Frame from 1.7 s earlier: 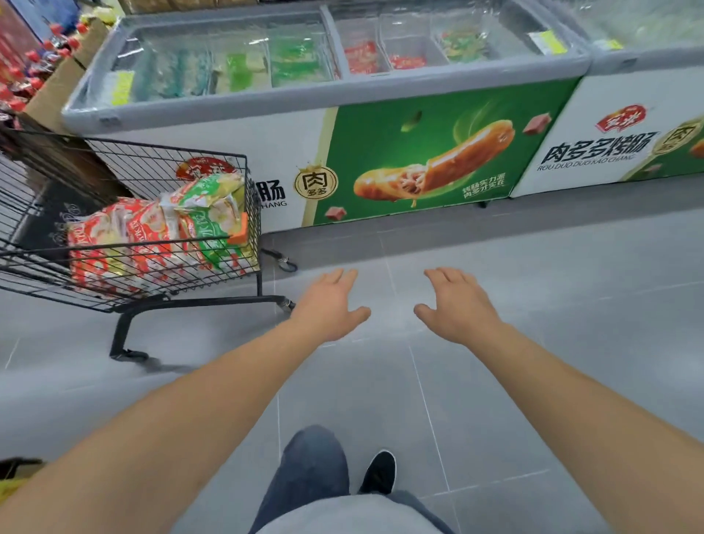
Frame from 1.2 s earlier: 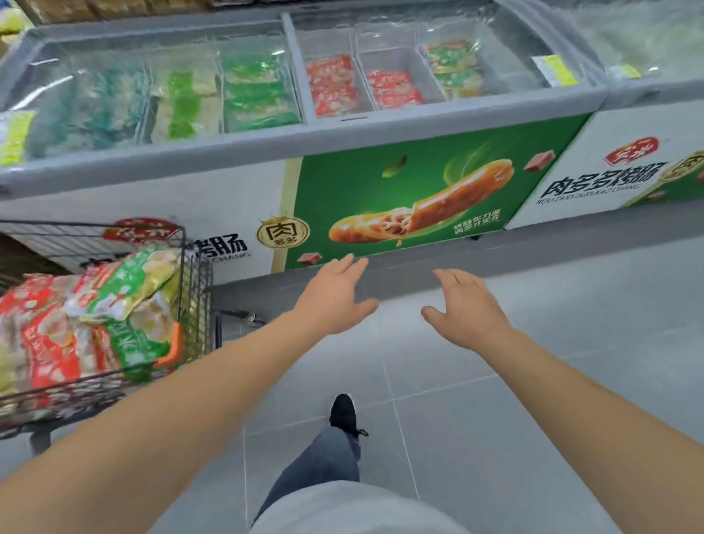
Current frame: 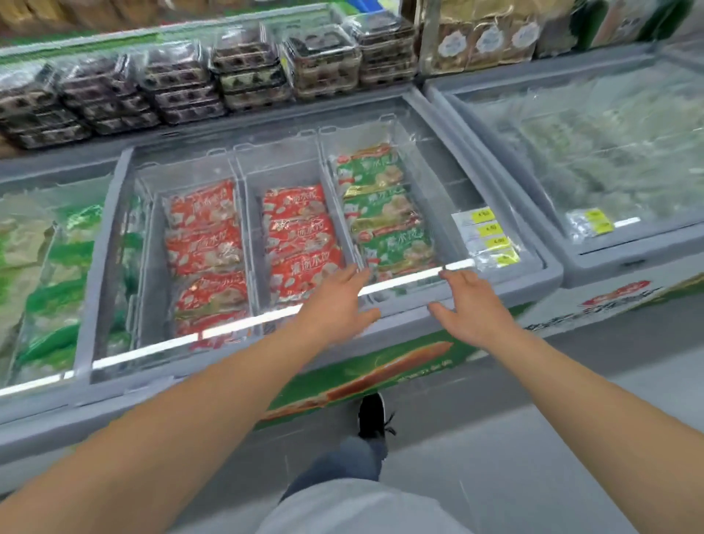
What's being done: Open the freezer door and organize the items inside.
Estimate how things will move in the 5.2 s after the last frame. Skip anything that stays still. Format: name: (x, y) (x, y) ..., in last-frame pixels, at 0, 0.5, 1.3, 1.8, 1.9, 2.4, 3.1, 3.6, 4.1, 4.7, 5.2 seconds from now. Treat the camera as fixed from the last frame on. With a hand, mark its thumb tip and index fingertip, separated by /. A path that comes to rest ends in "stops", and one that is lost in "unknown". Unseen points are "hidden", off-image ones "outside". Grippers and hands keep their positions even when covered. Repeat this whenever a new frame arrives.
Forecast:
sliding glass freezer lid: (303, 231) (303, 231) (333, 211) (321, 202) (311, 206) (244, 228) (236, 229) (177, 239) (117, 258) (70, 263) outside
left hand: (377, 309)/(365, 265) (450, 219)/(438, 190) (496, 186)/(493, 186) (478, 190)/(488, 188) (463, 195)/(476, 191) (391, 218)/(407, 205) (387, 216)/(393, 208) (327, 234)/(337, 222) (273, 244)/(284, 237) (222, 253)/(239, 243) (158, 270)/(181, 257)
right hand: (430, 303)/(444, 272) (493, 226)/(503, 208) (506, 213)/(503, 210) (502, 217)/(499, 215) (490, 219)/(486, 216) (411, 246)/(410, 238) (398, 247)/(397, 240) (342, 266)/(341, 261) (286, 282)/(285, 274) (233, 294)/(236, 290) (171, 309)/(180, 299)

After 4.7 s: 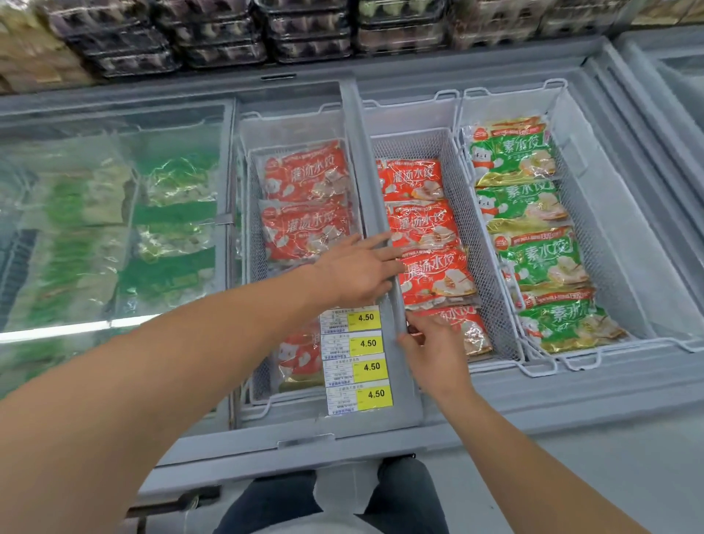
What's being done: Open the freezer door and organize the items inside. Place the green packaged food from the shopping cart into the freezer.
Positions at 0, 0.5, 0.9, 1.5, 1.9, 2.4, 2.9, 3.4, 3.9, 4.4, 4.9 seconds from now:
sliding glass freezer lid: (198, 262) (103, 269) (37, 273) outside outside outside outside hidden hidden hidden hidden
left hand: (393, 279)/(405, 262) (312, 291)/(333, 272) (257, 303)/(276, 282) (229, 305)/(238, 290) (160, 381)/(161, 362) outside outside outside outside outside outside
right hand: (400, 333)/(399, 324) (326, 342)/(330, 326) (264, 354)/(268, 343) (213, 379)/(237, 343) (219, 426)/(221, 389) outside outside outside outside outside outside

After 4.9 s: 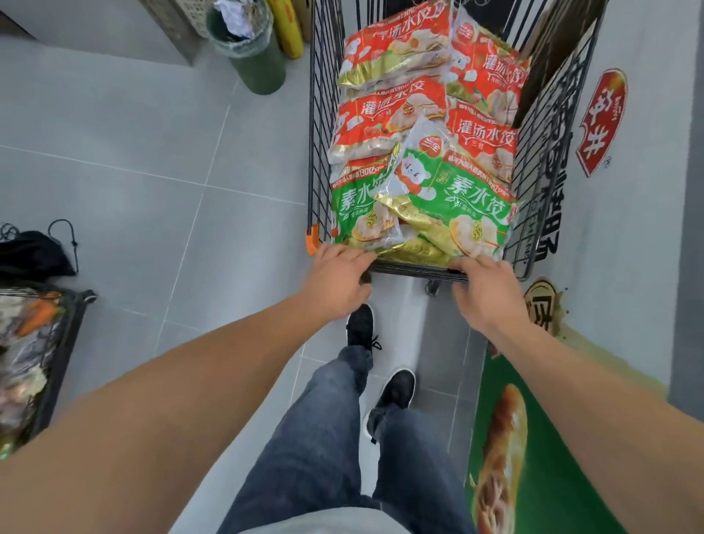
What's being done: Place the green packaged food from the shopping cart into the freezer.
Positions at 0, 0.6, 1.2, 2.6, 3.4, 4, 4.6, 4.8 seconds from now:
black wire shopping cart: (435, 110) (430, 247) (434, 346) (411, 469) (418, 406) stops
green dumpling bag: (449, 193) (449, 193) (449, 193) (449, 193) (426, 491) (402, 522) outside outside
left hand: (370, 283)/(372, 253) (357, 396)/(351, 397) (344, 509)/(342, 501) outside outside outside outside outside
right hand: (457, 281)/(452, 264) (459, 415)/(453, 411) outside outside outside outside outside outside

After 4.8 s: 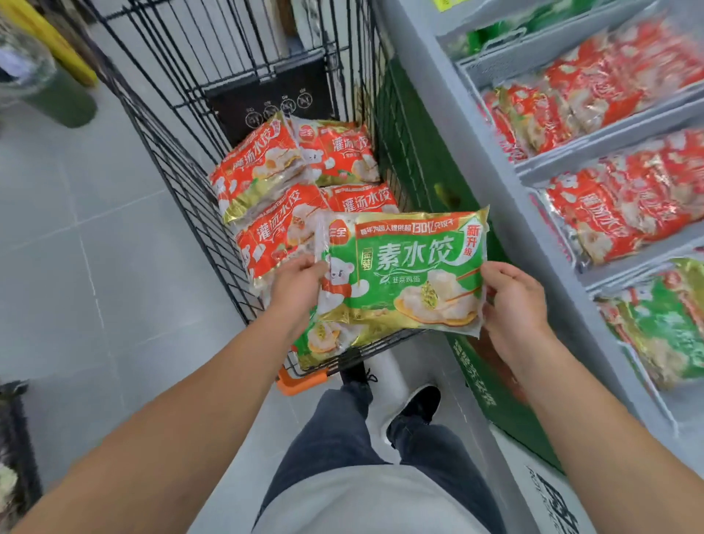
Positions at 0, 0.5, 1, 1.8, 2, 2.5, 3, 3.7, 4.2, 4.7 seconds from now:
green dumpling bag: (403, 270) (572, 305) (647, 343) (557, 360) (554, 361) (546, 367) stops
green dumpling bag: (327, 338) (327, 338) (327, 338) (327, 338) (327, 338) (327, 338) (327, 338) (327, 338) (303, 311) (344, 298)
left hand: (328, 267)/(326, 274) (560, 278)/(564, 289) outside (614, 341)/(608, 328) (607, 339)/(589, 329) (694, 329)/(679, 318) (554, 310)/(559, 309) (323, 291)/(310, 303) (319, 298)/(310, 303) (297, 284)/(296, 290)
right hand: (480, 273)/(470, 267) outside outside (645, 385)/(636, 390) (642, 391)/(639, 386) outside (633, 352)/(626, 330) (400, 306)/(400, 295) (321, 322)/(335, 304) (392, 282)/(390, 288)

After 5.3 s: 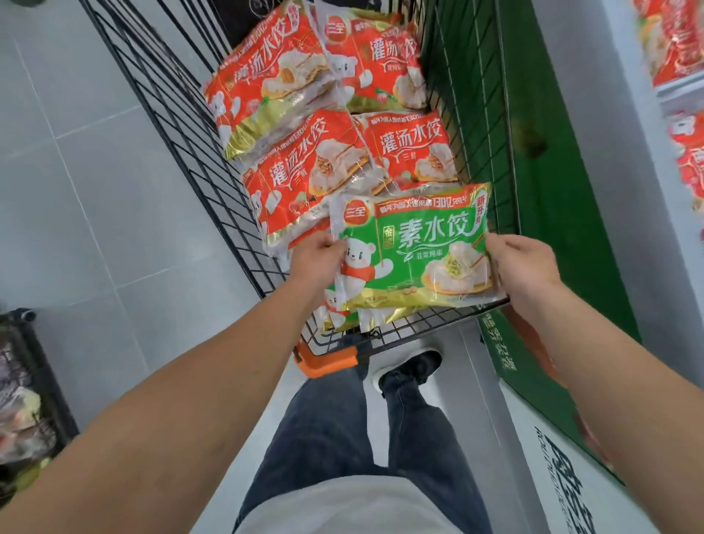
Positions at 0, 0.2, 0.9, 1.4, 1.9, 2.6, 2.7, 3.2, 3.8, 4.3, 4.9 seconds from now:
green dumpling bag: (416, 249) (432, 251) outside outside outside outside outside stops
green dumpling bag: (418, 259) (418, 259) (418, 259) (418, 259) (418, 259) (418, 259) (418, 259) (418, 259) (418, 259) (415, 257) (385, 263)
left hand: (346, 241)/(344, 253) (349, 237)/(344, 249) outside outside outside outside outside outside (366, 294)/(355, 290) (371, 271)/(362, 277) (312, 262)/(307, 273)
right hand: (485, 236)/(477, 256) (530, 251)/(515, 259) outside outside outside outside outside outside (489, 303)/(482, 283) (451, 270)/(450, 256) (454, 250)/(445, 245)

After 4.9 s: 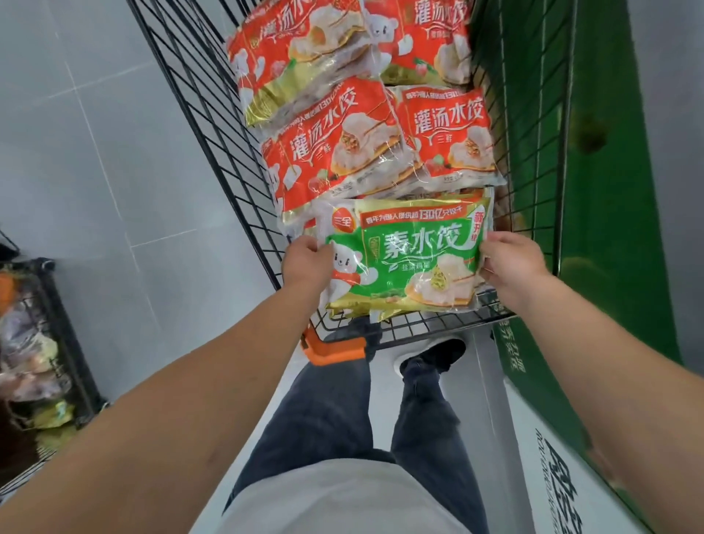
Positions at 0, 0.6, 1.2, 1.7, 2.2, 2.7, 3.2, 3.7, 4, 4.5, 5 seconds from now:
green dumpling bag: (405, 252) (512, 290) outside outside outside outside outside outside outside hidden hidden
left hand: (327, 243)/(321, 255) (408, 251)/(404, 266) outside outside outside outside outside outside outside/(691, 345) (361, 291)/(341, 271) (376, 260)/(366, 256)
right hand: (482, 246)/(473, 240) (635, 299)/(632, 293) outside outside outside outside outside outside outside (506, 323)/(509, 290) (471, 271)/(474, 250)

